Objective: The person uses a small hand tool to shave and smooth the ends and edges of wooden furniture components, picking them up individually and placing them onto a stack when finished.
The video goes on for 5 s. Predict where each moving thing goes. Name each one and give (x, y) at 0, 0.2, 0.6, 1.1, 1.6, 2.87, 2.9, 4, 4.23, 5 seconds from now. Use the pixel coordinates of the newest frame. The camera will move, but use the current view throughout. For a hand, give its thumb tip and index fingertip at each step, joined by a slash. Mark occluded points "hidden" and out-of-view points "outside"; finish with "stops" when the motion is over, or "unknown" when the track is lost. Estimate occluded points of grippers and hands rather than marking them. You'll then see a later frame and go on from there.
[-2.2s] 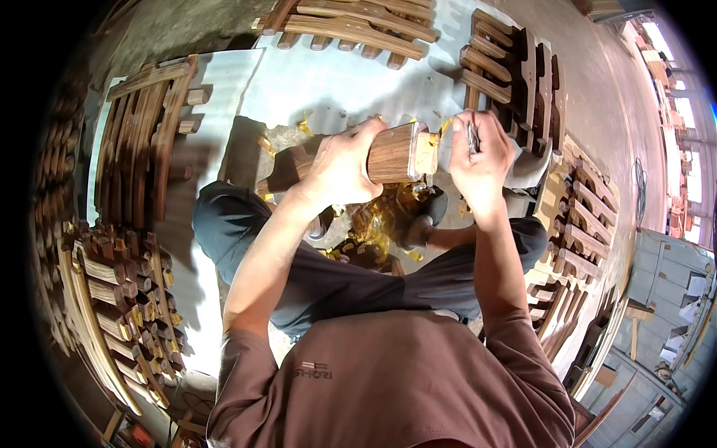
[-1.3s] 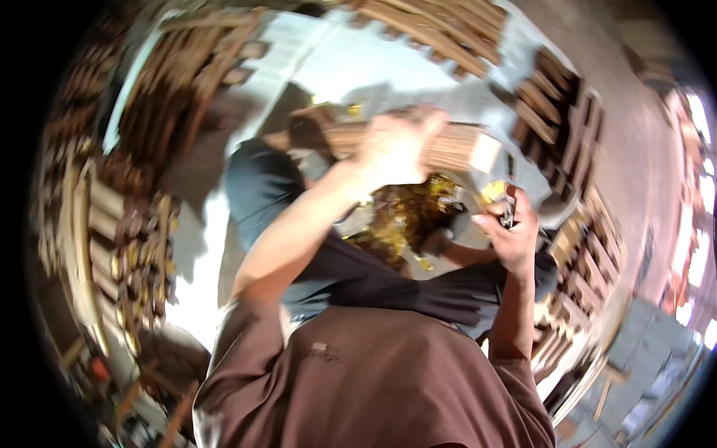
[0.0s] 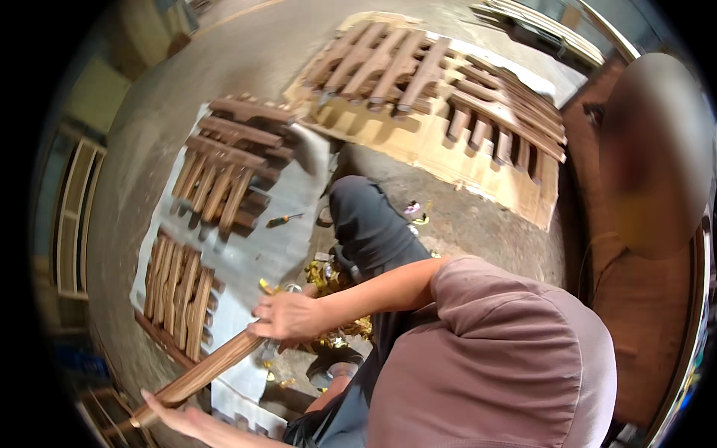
shaped wooden furniture piece: (241, 345) (240, 331) (251, 290) (303, 183) (385, 178) (478, 129) stops
shaped wooden furniture piece: outside outside outside outside outside outside outside outside outside (200, 440)
small metal utility knife: (272, 300) (278, 301) (297, 262) (369, 196) (440, 159) (480, 167) (477, 176) (263, 300) (254, 283) (241, 299)
left hand: (142, 389)/(144, 392) (130, 364)/(134, 368) (160, 299)/(150, 273) (310, 218)/(292, 195) (371, 215)/(365, 179) (220, 353)/(215, 348) (219, 361)/(213, 355) (243, 439)/(253, 446) (216, 421)/(233, 437) (206, 420)/(208, 416)
right hand: (281, 341)/(257, 325) (270, 321)/(249, 304) (306, 291)/(298, 260) (341, 220)/(340, 213) (408, 163)/(407, 164) (488, 152)/(480, 155) (480, 154)/(471, 156) (263, 304)/(268, 305) (260, 289)/(263, 287) (251, 313)/(254, 310)

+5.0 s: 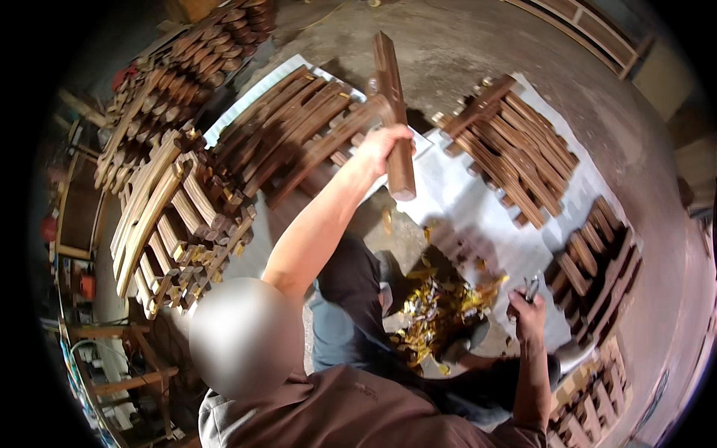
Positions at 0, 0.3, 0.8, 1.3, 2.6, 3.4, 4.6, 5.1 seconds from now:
shaped wooden furniture piece: (392, 110) (483, 215) (514, 264) (513, 264) (497, 305) (478, 308) (478, 306) (474, 311)
small metal utility knife: (529, 292) (537, 296) (519, 294) (522, 297) (605, 301) (496, 312) (493, 308) (497, 324)
left hand: (412, 133)/(410, 133) (470, 263)/(454, 228) (471, 305)/(466, 263) (469, 304)/(467, 269) (467, 311)/(487, 285) (456, 307)/(479, 281) stops
right hand: (512, 293)/(511, 294) (519, 287)/(529, 276) (512, 288)/(524, 276) (520, 293)/(526, 286) (596, 303)/(593, 301) (510, 313)/(512, 310) (509, 315)/(511, 310) (499, 324)/(507, 334)

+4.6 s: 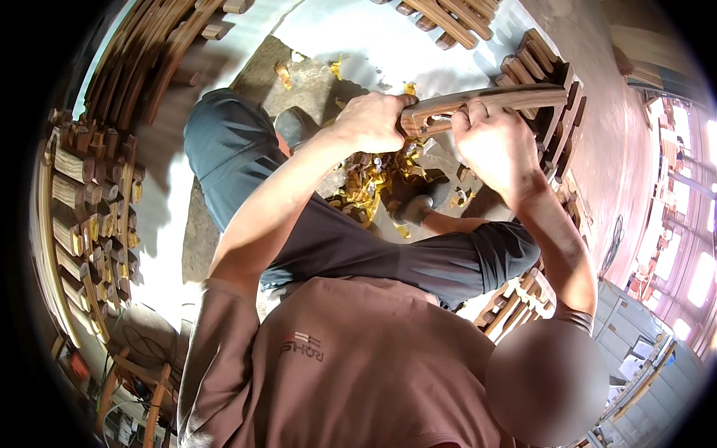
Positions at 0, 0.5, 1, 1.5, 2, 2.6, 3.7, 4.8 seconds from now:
shaped wooden furniture piece: (435, 115) (433, 124) (457, 93) (473, 113) (491, 127) (477, 100) (348, 87) (320, 91)
small metal utility knife: (450, 121) (463, 140) (617, 122) (609, 140) (584, 123) (550, 147) (486, 121) (504, 139)
strip of yellow tape: hidden hidden (609, 80) (575, 105) (542, 84) (497, 92) (462, 103) (448, 117)
left hand: (393, 137)/(411, 102) (393, 137)/(418, 105) (388, 121)/(409, 78) (381, 152)/(408, 111) (390, 152)/(417, 105) (489, 127)/(485, 62) (406, 104)/(431, 71) (390, 116)/(420, 79)
right hand: (475, 127)/(476, 120) (466, 139)/(478, 151) (611, 114)/(607, 105) (604, 139)/(588, 92) (557, 95)/(550, 92) (512, 117)/(527, 104) (472, 106)/(483, 112) (507, 148)/(510, 146)

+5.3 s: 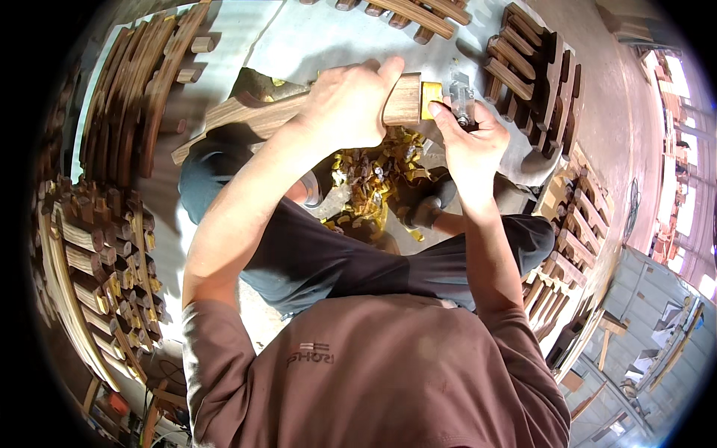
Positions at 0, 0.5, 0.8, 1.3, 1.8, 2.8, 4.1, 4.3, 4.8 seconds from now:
shaped wooden furniture piece: (297, 112) (302, 111) (311, 109) (332, 122) (307, 98) (336, 40) (530, 62) stops
small metal utility knife: (460, 109) (458, 141) (472, 103) (500, 80) (478, 168) (443, 166) (523, 98) (523, 97) (525, 114)
strip of yellow tape: (431, 100) (429, 99) (431, 98) (448, 90) (432, 171) hidden hidden hidden hidden
left hand: (371, 111)/(387, 70) (372, 113)/(382, 62) (374, 109)/(381, 61) (378, 142)/(400, 86) (376, 112)/(381, 52) outside (348, 95)/(355, 69) (337, 109)/(346, 78) (366, 81)/(378, 49)
right hand: (434, 106)/(443, 99) (434, 126)/(445, 126) (440, 100)/(439, 104) (470, 73)/(473, 64) (469, 163)/(463, 152) (433, 168)/(438, 161) (515, 91)/(524, 99) (517, 90)/(525, 98) (517, 106)/(526, 117)

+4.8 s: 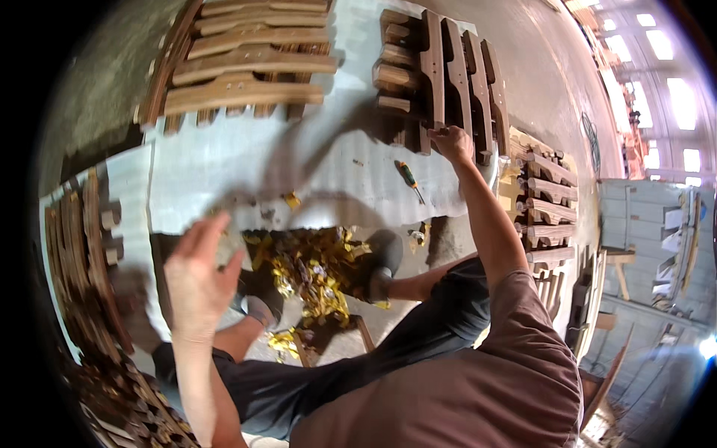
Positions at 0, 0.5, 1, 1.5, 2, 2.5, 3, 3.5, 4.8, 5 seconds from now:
shaped wooden furniture piece: (97, 258) (97, 258) (97, 258) (104, 275) (126, 253) (125, 228) (179, 178) (237, 196) (319, 178) (329, 188)
small metal utility knife: (441, 133) (443, 202) (421, 215) (419, 235) (433, 225) (410, 198) (243, 284) (265, 263) (458, 182) (437, 199)
right hand: (429, 131)/(444, 135) (421, 198)/(423, 195) (406, 217)/(404, 212) (405, 230)/(408, 237) (418, 224)/(418, 227) (405, 218)/(409, 221) (205, 296)/(185, 267) (256, 267)/(262, 251) (447, 140)/(440, 123) (403, 182)/(404, 162)

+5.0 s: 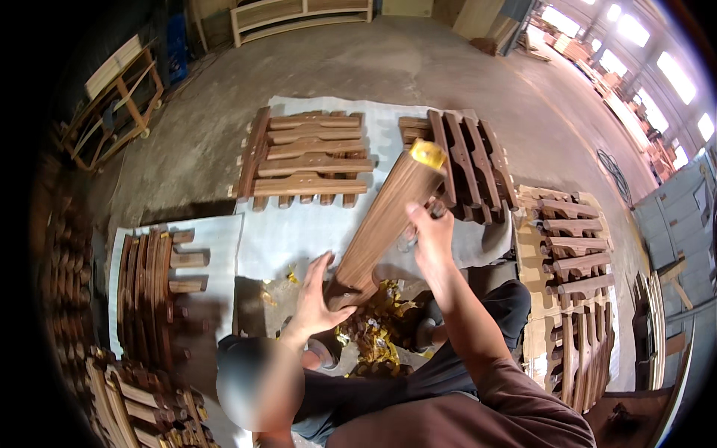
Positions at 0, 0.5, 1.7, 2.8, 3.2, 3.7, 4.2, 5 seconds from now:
shaped wooden furniture piece: (375, 235) (343, 272) (304, 298) (302, 306) (298, 308) (305, 312) (304, 314) (312, 318)
small metal utility knife: (428, 216) (397, 256) (408, 259) (404, 264) (419, 270) (410, 276) (397, 280) (397, 294)
left hand: (355, 304)/(329, 251) (352, 283)/(321, 244) (331, 302)/(337, 263) (336, 308)/(335, 272) (329, 303)/(329, 267) (333, 311)/(338, 277) (336, 315)/(342, 280) (339, 330)/(350, 292)
right hand: (405, 206)/(408, 200) (362, 259)/(366, 235) (394, 279)/(382, 271) (384, 277)/(391, 275) (420, 270)/(429, 265) (429, 277)/(427, 270) (412, 281)/(410, 277) (406, 302)/(390, 295)

